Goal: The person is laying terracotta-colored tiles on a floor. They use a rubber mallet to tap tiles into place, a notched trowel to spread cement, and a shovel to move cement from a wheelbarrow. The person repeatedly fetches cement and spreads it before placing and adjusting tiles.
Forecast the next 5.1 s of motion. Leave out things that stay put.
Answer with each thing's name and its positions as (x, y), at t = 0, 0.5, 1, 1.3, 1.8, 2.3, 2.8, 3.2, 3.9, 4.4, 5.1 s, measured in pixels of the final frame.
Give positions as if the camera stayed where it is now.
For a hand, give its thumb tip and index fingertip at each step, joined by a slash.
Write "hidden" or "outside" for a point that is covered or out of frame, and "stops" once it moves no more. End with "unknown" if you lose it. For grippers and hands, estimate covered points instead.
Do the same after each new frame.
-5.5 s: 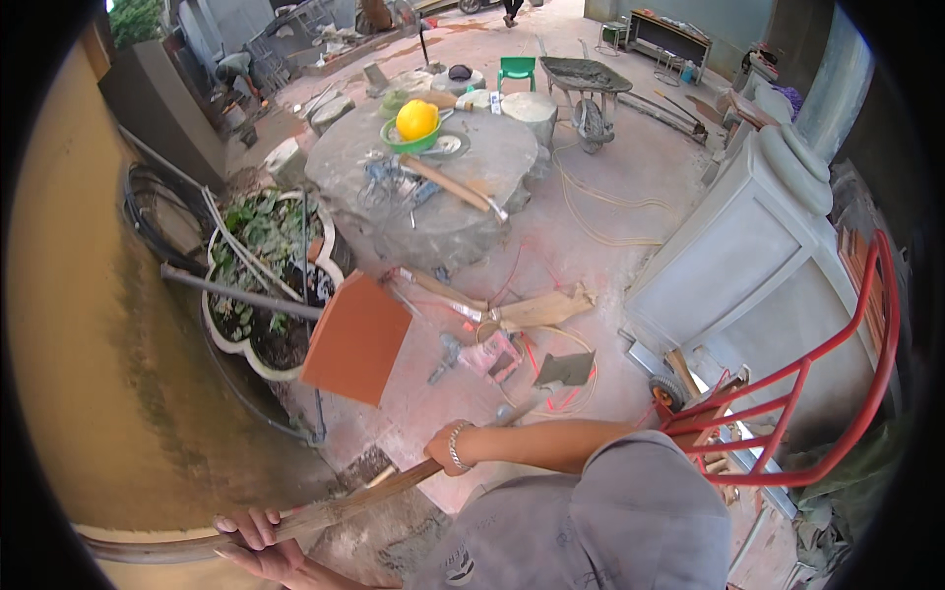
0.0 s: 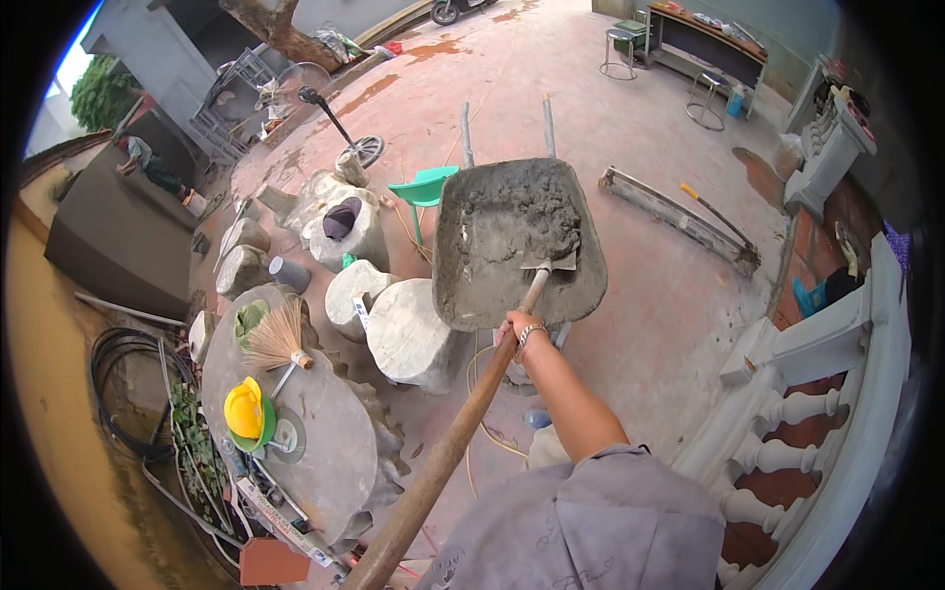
long wooden-handled shovel: (495, 372) (504, 349) (495, 326) (494, 320) (492, 325) (517, 361) (523, 408) (504, 456) (405, 551) outside outside
right hand: (508, 316)/(504, 325) (512, 296)/(509, 304) (500, 284)/(500, 291) (497, 277)/(494, 282) (507, 292)/(507, 295) (519, 316)/(519, 320) (514, 373)/(518, 374) (510, 340)/(517, 347) (400, 439)/(408, 447) (324, 526)/(330, 535) outside

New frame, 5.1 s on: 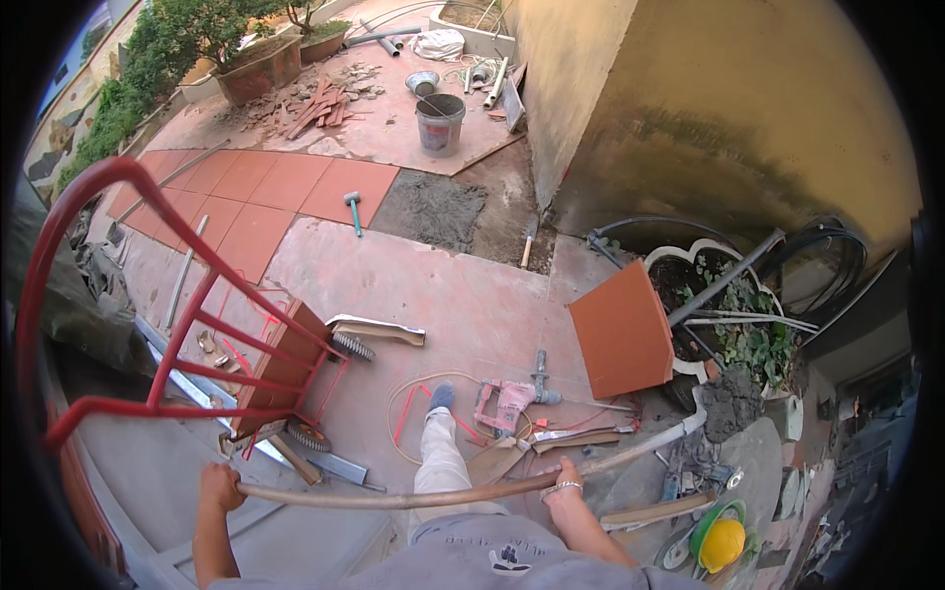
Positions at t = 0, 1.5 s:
long wooden-handled shovel: (509, 488) (589, 403)
left hand: (242, 493)/(235, 488) (347, 397)/(344, 389)
right hand: (564, 458)/(560, 466) (548, 389)/(550, 383)

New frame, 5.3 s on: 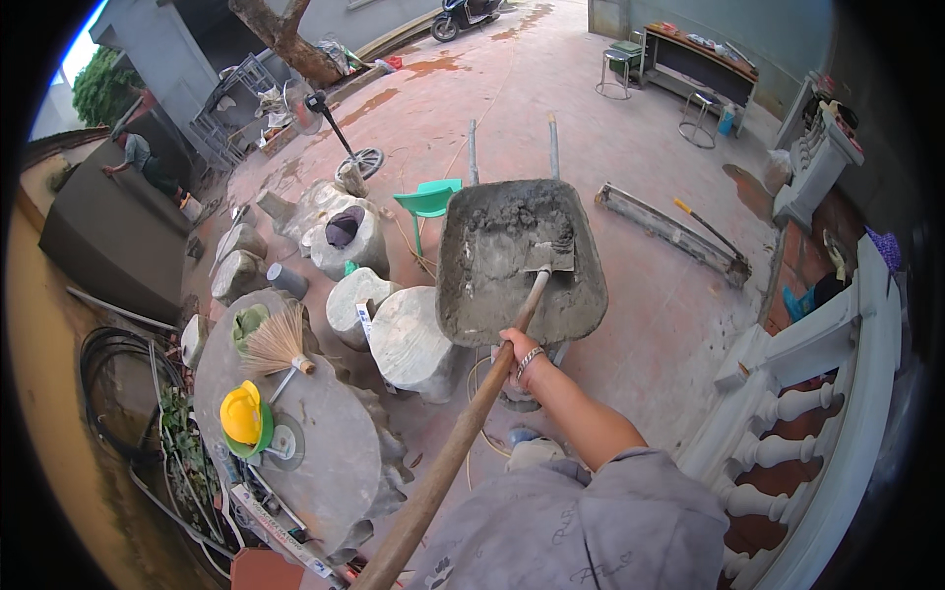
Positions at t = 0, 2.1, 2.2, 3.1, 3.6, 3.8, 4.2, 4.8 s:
long wooden-handled shovel: (490, 386) (432, 373) (421, 371) (473, 398) (492, 386) (500, 398) (506, 447) (405, 562)
right hand: (501, 332)/(496, 345) (438, 329)/(435, 341) (446, 325)/(444, 334) (474, 360)/(475, 363) (490, 347)/(490, 352) (499, 361)/(500, 362) (502, 371)/(507, 375) (417, 501)/(416, 488)

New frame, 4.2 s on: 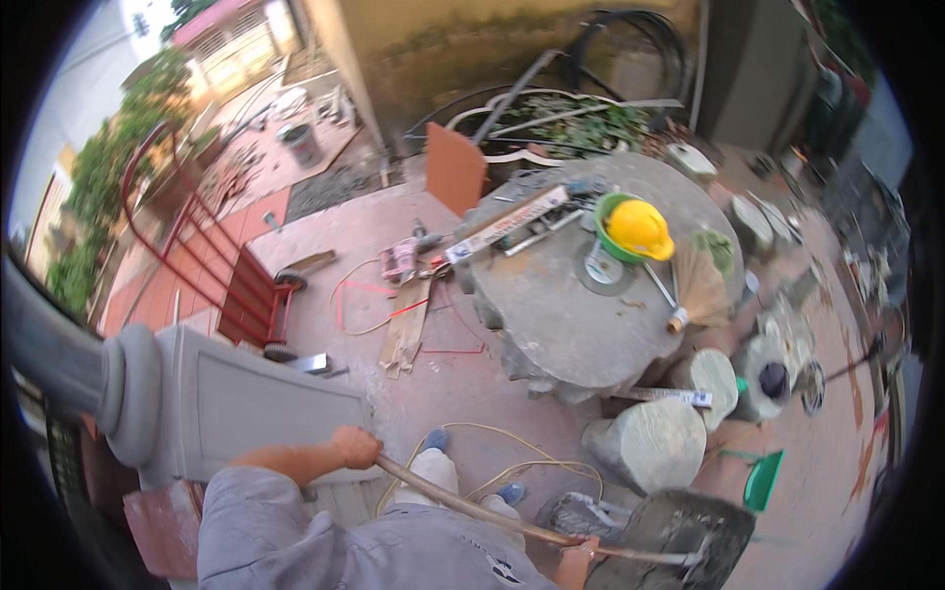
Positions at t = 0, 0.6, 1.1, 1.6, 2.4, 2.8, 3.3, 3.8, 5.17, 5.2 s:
long wooden-handled shovel: (532, 531) (455, 390) (374, 270) (337, 215) (302, 197) (295, 166) (313, 85) (369, 52) (475, 137) (475, 137)
left hand: (371, 459)/(367, 455) (331, 313)/(331, 310) (257, 269)/(256, 269) (223, 300)/(219, 301) (246, 251)/(243, 261) (215, 209)/(210, 219) (257, 52)/(253, 49) (357, 3)/(355, 6) (252, 187)/(249, 192) (254, 192)/(251, 197)
right hand: (594, 535)/(588, 539) (516, 426)/(529, 427) (450, 279)/(449, 283) (362, 200)/(360, 201) (308, 202)/(312, 206) (301, 173)/(308, 179) (335, 114)/(336, 118) (389, 84)/(383, 93) (321, 163)/(322, 167) (328, 169)/(330, 174)

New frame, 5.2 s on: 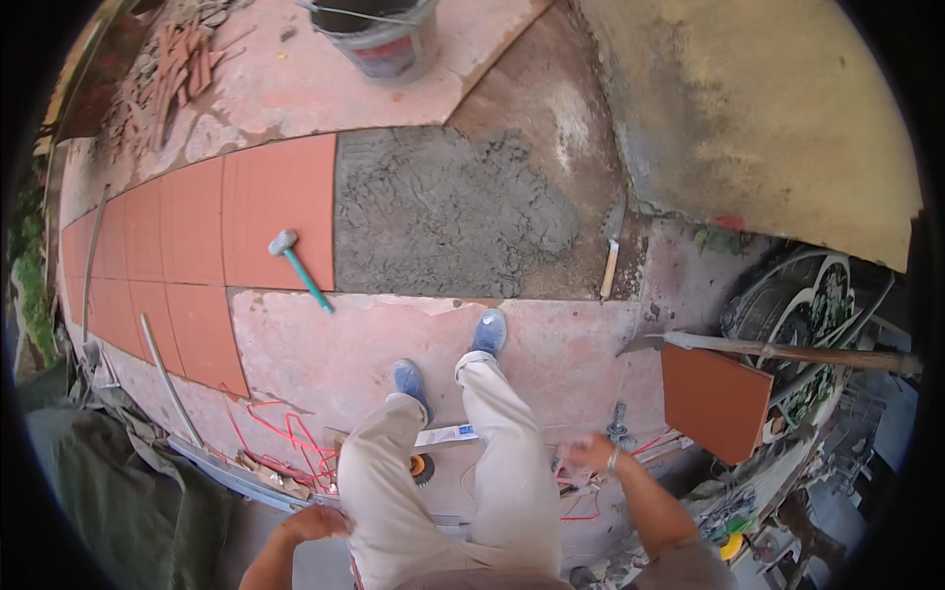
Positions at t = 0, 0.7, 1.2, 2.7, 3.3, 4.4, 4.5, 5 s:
notched trowel with wooden handle: (614, 245) (613, 233) (549, 245) (451, 218) (463, 193) (533, 235) (533, 227) (518, 148)
left hand: (350, 526)/(347, 529) (336, 344)/(311, 339) (357, 316)/(315, 318) unknown
right hand: (566, 455)/(563, 454) (608, 250)/(621, 243) (541, 259)/(553, 251) (449, 227)/(466, 218) (455, 198)/(475, 197) (525, 233)/(524, 245) (527, 224)/(526, 237) (509, 163)/(522, 161)

